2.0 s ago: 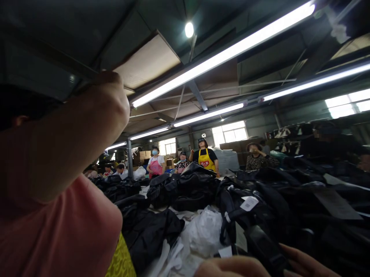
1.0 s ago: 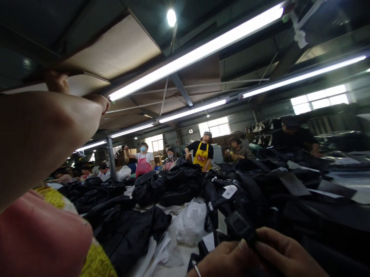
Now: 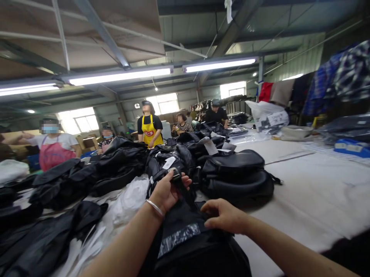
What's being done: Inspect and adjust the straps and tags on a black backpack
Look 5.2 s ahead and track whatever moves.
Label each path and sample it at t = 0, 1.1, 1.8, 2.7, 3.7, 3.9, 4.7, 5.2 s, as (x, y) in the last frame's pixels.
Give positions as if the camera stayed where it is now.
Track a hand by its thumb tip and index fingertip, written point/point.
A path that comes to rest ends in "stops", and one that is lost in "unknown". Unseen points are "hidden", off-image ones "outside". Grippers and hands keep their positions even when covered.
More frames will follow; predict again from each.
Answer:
black backpack with plastic-covered strip: (194, 242) (174, 269) outside (139, 244) (142, 224) (141, 224) (158, 274) (158, 276)
left hand: (174, 171)/(183, 174) (135, 245)/(135, 233) (124, 191)/(125, 193) (135, 259)/(135, 260) unknown
right hand: (208, 226)/(202, 217) (204, 215)/(208, 214) (102, 245)/(113, 250) (131, 217)/(132, 225) (142, 214)/(146, 219) unknown

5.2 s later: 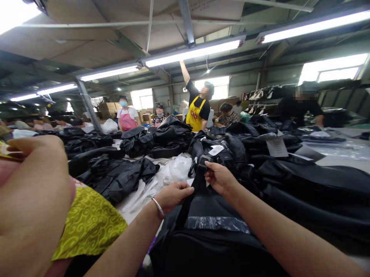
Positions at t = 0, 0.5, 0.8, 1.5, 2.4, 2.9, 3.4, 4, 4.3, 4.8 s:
black backpack with plastic-covered strip: (211, 239) (212, 235) (213, 231) (208, 217) (194, 191) (196, 192) (191, 192) (208, 226) (209, 229) (209, 236)
left hand: (196, 190)/(190, 195) (191, 198)/(181, 205) (188, 214)/(176, 220) (177, 227)/(172, 231) unknown
right hand: (205, 163)/(206, 165) (203, 162)/(208, 166) (204, 162)/(208, 166) (201, 163)/(206, 169) (198, 169)/(201, 174) (200, 169)/(201, 173) (193, 173)/(195, 184) (186, 195)/(184, 195) (194, 198)/(188, 195) (192, 200)/(192, 200)

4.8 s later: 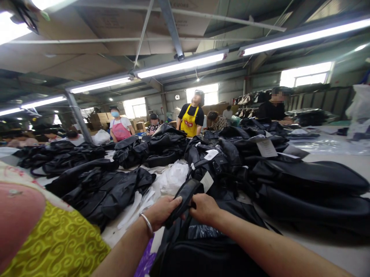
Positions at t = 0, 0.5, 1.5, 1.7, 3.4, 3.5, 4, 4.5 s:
black backpack with plastic-covered strip: (211, 245) (207, 249) (209, 238) (208, 238) (195, 214) (193, 213) (186, 229) (193, 229)
left hand: (185, 197)/(186, 211) (178, 209)/(175, 224) (181, 210)/(180, 218) (181, 209)/(180, 218) (165, 231)/(172, 231) (165, 232)/(172, 231) (164, 227)/(173, 230) (164, 227)/(173, 233)
right hand: (191, 208)/(192, 208) (187, 216)/(184, 191) (179, 219)/(178, 205) (178, 222)/(179, 209) (151, 218)/(145, 213) (150, 218)/(145, 213) (154, 204)/(150, 202) (166, 200)/(166, 200)

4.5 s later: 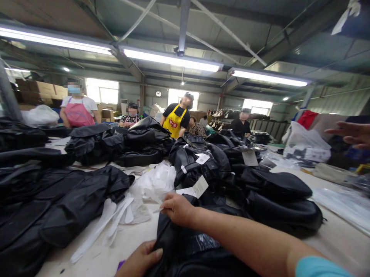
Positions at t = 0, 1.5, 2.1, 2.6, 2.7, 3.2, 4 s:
black backpack with plastic-covered strip: (199, 246) (214, 260) (214, 257) (214, 253) (213, 253) (207, 253) (209, 263)
white wrapping strip: (160, 209) hidden (187, 248) (185, 253) (188, 254) (177, 244) (171, 238)
left hand: (164, 251)/(171, 255) (173, 236)/(174, 228) (167, 237)/(163, 246) (169, 236)/(168, 243) (169, 238)/(167, 244) (170, 242)/(169, 247) (179, 241)/(178, 244)

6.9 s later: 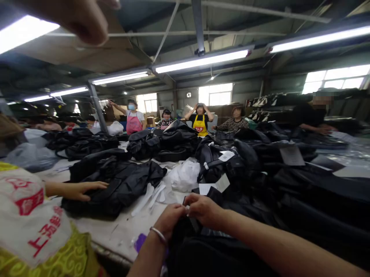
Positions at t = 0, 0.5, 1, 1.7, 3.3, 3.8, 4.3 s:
black backpack with plastic-covered strip: (223, 246) (220, 249) (220, 247) (219, 244) (236, 234) (242, 225) (270, 244)
left hand: (190, 210)/(189, 214) (188, 212)/(187, 215) (190, 206)/(188, 211) (197, 220)/(195, 226) unknown
right hand: (191, 217)/(189, 222) (191, 212)/(189, 211) (194, 209)/(193, 212) (191, 212)/(195, 210) (298, 224)/(292, 224) (294, 242)/(284, 225) (308, 234)/(291, 224)

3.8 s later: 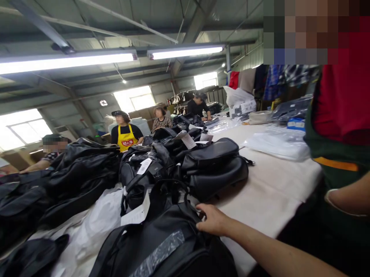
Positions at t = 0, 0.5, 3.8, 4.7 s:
black backpack with plastic-covered strip: (162, 250) (182, 252) outside outside
right hand: (200, 225)/(195, 210) (203, 212)/(194, 211) (186, 220)/(182, 216) outside

